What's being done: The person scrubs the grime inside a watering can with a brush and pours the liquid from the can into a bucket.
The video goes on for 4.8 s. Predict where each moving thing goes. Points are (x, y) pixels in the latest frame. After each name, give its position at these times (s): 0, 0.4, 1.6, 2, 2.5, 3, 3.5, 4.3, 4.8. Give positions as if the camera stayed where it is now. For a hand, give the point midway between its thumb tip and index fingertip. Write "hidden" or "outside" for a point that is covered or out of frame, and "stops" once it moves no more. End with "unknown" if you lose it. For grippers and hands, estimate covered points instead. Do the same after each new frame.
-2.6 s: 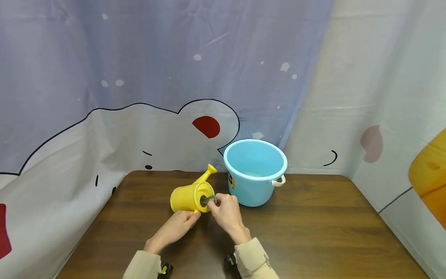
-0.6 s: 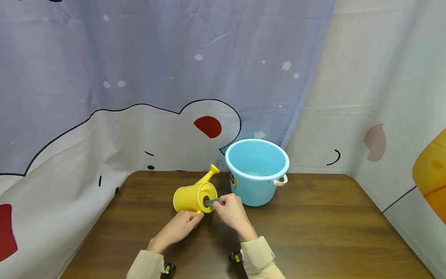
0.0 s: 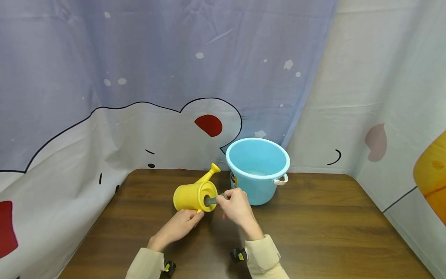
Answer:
right hand: (222, 202) (218, 205) (211, 199) (215, 198) (217, 200) (210, 207) (214, 204) (211, 202) (217, 199)

